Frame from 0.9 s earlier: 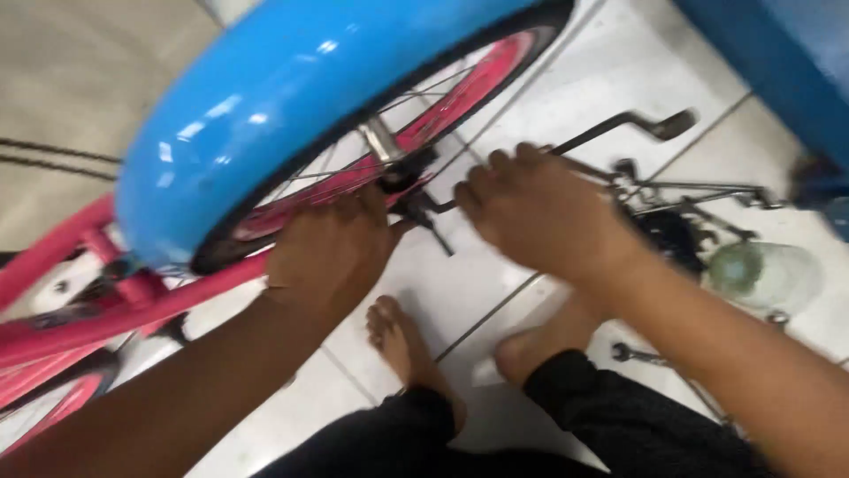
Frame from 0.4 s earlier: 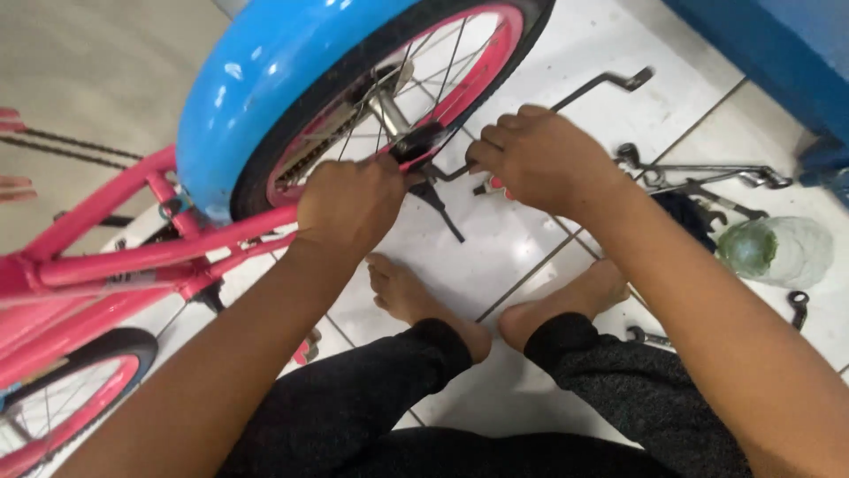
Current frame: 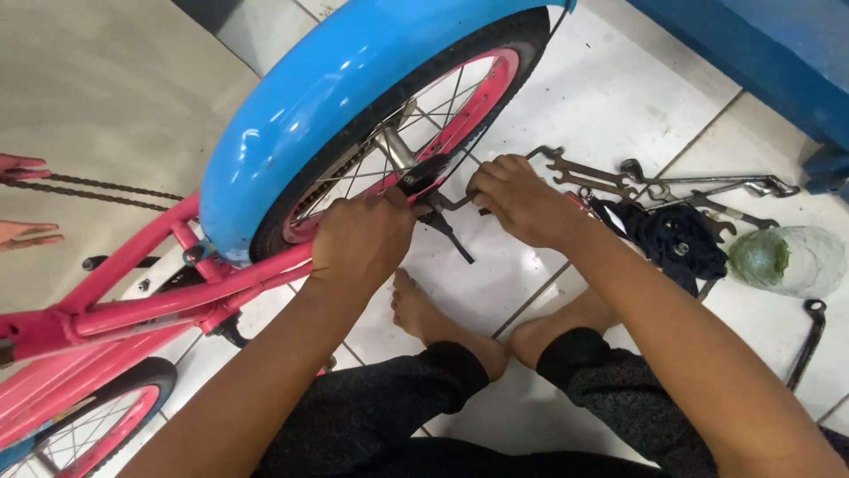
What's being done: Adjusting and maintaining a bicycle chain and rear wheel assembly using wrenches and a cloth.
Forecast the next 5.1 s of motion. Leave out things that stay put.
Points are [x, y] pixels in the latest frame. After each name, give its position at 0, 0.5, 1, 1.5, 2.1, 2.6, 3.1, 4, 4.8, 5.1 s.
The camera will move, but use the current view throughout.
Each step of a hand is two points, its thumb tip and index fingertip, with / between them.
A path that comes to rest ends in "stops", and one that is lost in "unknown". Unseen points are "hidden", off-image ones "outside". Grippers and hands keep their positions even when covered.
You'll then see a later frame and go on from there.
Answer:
dark offset ring wrench: [497, 175] [494, 178] [511, 183] [555, 148] [535, 140] [494, 173] [503, 169] [547, 207] [549, 161] [535, 147]
left hand: [387, 211]/[383, 213] [406, 207]/[379, 213] [383, 200]/[381, 205] [385, 205]/[382, 203] [380, 213]/[381, 214] [380, 214]/[380, 214] [383, 209]/[384, 211] [388, 220]/[390, 221] stops
right hand: [470, 202]/[472, 197] [470, 202]/[473, 196] [480, 204]/[487, 192] [497, 182]/[502, 190] [487, 182]/[484, 180] [470, 200]/[475, 184] [477, 200]/[467, 194] [486, 209]/[484, 215] [477, 188]/[484, 197] [465, 191]/[485, 180]

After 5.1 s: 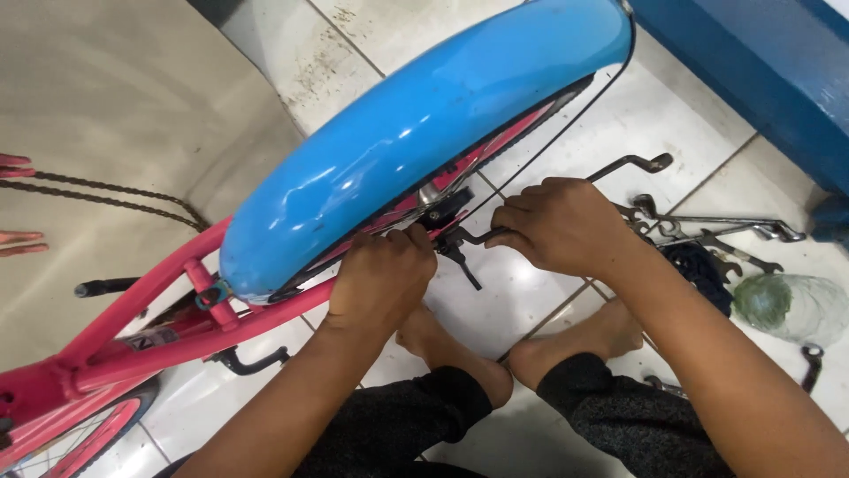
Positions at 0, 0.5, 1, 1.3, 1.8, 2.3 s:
dark offset ring wrench: [564, 197] [553, 197] [548, 197] [541, 201] [538, 204] [532, 200]
pink bicycle with blue fender: [247, 300] [247, 293] [244, 299] [245, 290] [244, 280] [246, 282]
right hand: [487, 234]/[507, 222] [498, 206]/[526, 233] [494, 206]/[522, 233] [491, 210]/[519, 235] [491, 211]/[515, 238] [483, 212]/[506, 223]

